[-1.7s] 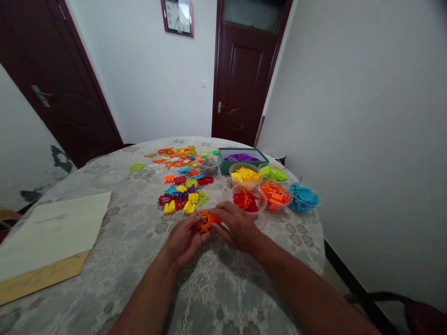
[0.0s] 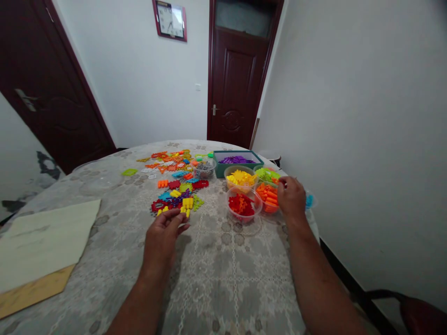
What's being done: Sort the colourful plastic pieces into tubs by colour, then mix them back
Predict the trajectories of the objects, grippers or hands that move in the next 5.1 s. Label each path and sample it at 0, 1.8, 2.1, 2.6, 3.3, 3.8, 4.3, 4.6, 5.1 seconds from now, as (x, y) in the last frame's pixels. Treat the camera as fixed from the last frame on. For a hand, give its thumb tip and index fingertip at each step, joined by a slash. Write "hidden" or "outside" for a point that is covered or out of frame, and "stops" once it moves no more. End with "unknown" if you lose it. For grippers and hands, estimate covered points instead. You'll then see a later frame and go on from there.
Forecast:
handful of yellow blocks: (163, 211) (163, 211) (163, 211) (163, 216) (184, 222) (187, 225) (187, 225) (184, 226) (162, 218)
left hand: (184, 213)/(179, 211) (185, 223)/(162, 209) (187, 225)/(162, 209) (190, 226)/(164, 209) (187, 231)/(166, 212) (188, 231)/(177, 213) (188, 230)/(187, 217) (186, 229)/(186, 219) (174, 215)/(169, 209)

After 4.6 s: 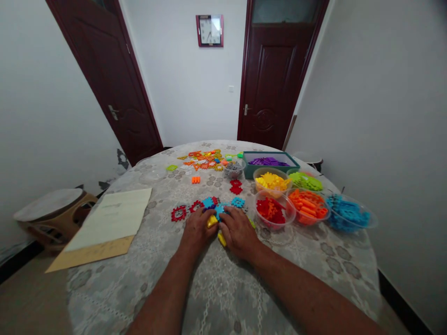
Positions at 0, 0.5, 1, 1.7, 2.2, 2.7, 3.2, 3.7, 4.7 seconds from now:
handful of yellow blocks: (212, 221) (195, 210) (210, 222) (207, 218) (208, 224) (213, 230) (215, 235) (212, 231) (221, 225)
left hand: (214, 223)/(215, 214) (205, 209)/(201, 203) (214, 221)/(216, 213) (210, 209)/(211, 205) (213, 211)/(215, 207) (216, 213)/(224, 213) (222, 220)/(227, 227) (215, 209)/(219, 220) (224, 222)/(226, 218)
right hand: (221, 225)/(217, 217) (220, 227)/(217, 219) (229, 221)/(225, 207) (240, 209)/(237, 208) (274, 170)/(268, 164) (232, 215)/(223, 207) (226, 224)/(219, 217) (277, 181)/(275, 174) (228, 223)/(225, 218)

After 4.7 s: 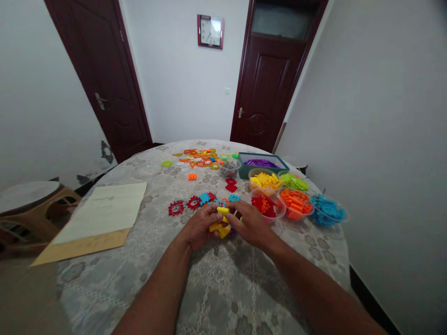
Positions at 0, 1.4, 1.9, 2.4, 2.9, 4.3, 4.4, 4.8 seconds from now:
orange ridged block: (192, 177) (192, 177) (192, 177) (192, 177) (191, 177) (284, 183) (299, 184) (298, 195)
handful of yellow blocks: (221, 218) (220, 214) (247, 181) hidden hidden hidden hidden hidden
light blue gear piece: hidden hidden hidden (211, 212) (211, 212) (217, 225) (215, 228) (212, 229)
left hand: (225, 214)/(226, 211) (220, 214)/(222, 198) (212, 203)/(212, 201) (194, 201)/(195, 201) (166, 205)/(160, 199) (211, 216)/(203, 203) (208, 215)/(203, 204) (201, 216)/(202, 209)
right hand: (228, 216)/(224, 212) (224, 221)/(219, 211) (249, 183)/(246, 180) (243, 176)/(240, 176) (190, 180)/(189, 173) (280, 187)/(281, 176) (294, 187)/(296, 178) (292, 191)/(289, 184)

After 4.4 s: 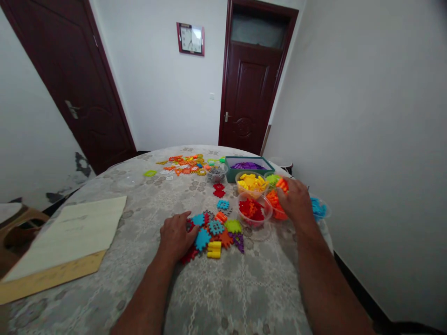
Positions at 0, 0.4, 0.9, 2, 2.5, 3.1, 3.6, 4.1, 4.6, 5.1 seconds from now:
orange ridged block: (282, 185) (281, 196) hidden hidden hidden hidden hidden hidden hidden hidden
red gear piece: hidden hidden (169, 225) (183, 228) (183, 226) (182, 225) (181, 227) hidden hidden hidden
red flat pieces: (219, 191) (219, 191) (219, 191) (219, 191) (218, 192) (218, 198) (219, 205) (219, 214) (250, 205) hidden
left hand: (194, 226)/(189, 214) (187, 227)/(189, 220) (172, 210)/(171, 207) (183, 220)/(185, 212) (180, 220)/(182, 212) (177, 213)/(179, 213) (179, 213)/(180, 213) (212, 222)/(212, 221) (209, 221)/(205, 227) (204, 219)/(202, 223)
right hand: (278, 188)/(279, 179) (276, 193)/(273, 186) (219, 234)/(209, 226) (216, 199)/(210, 201) (216, 189)/(217, 187) (206, 201)/(207, 194) (210, 195)/(209, 194) (221, 213)/(217, 213) (255, 195)/(251, 191) (243, 219)/(246, 222)

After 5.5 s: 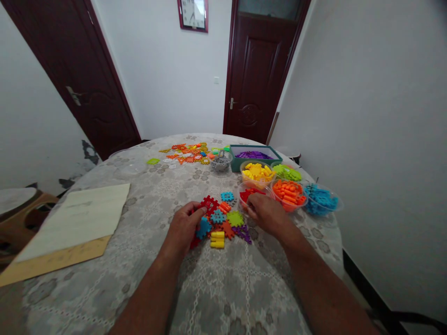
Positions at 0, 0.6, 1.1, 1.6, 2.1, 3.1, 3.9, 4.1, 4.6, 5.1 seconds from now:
red gear piece: hidden hidden (195, 225) (206, 225) (212, 216) (210, 220) hidden hidden hidden hidden
lime green gear piece: (235, 219) (235, 219) (235, 219) (235, 219) (235, 219) (235, 219) (235, 219) (235, 219) (235, 218) (223, 218)
left hand: (208, 209)/(206, 212) (219, 219)/(217, 221) (198, 224)/(207, 206) (213, 226)/(217, 206) (216, 223)/(218, 209) (211, 221)/(218, 203) (180, 203)/(179, 198) (216, 232)/(203, 207) (227, 248)/(209, 214) (215, 239)/(211, 219)
right hand: (246, 207)/(249, 211) (226, 215)/(221, 212) (260, 191)/(256, 190) (247, 199)/(240, 194) (222, 221)/(216, 210) (213, 232)/(209, 223) (256, 195)/(251, 190) (259, 189)/(253, 187) (237, 240)/(235, 224) (230, 234)/(226, 229)

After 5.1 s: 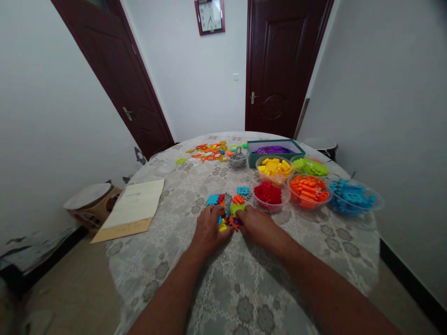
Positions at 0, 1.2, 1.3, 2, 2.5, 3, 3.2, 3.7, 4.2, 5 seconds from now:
yellow tube block: (223, 226) (200, 205) (205, 204) (206, 206) (213, 208) (221, 213) (221, 214) (223, 218) (219, 209) (227, 205)
orange gear piece: hidden (197, 192) (202, 191) (204, 194) (212, 196) (223, 199) (225, 204) (239, 198) (289, 171) hidden
red gear piece: hidden (211, 212) (216, 212) (256, 182) hidden hidden hidden hidden hidden hidden
light blue gear piece: (220, 220) hidden hidden hidden hidden hidden hidden hidden (214, 212) (216, 206)
left hand: (229, 227)/(226, 210) (204, 193)/(203, 194) (207, 191)/(207, 193) (210, 194)/(207, 195) (219, 197)/(216, 197) (229, 201)/(227, 199) (231, 204)/(232, 203) (232, 206)/(233, 205) (221, 199)/(224, 198) (228, 203)/(225, 198)
right hand: (243, 224)/(240, 219) (232, 215)/(230, 212) (228, 215)/(226, 208) (266, 185)/(264, 176) (285, 191)/(277, 193) (262, 190)/(255, 185) (235, 209)/(228, 203) (246, 194)/(244, 191) (298, 172)/(295, 164) (321, 176)/(323, 171)

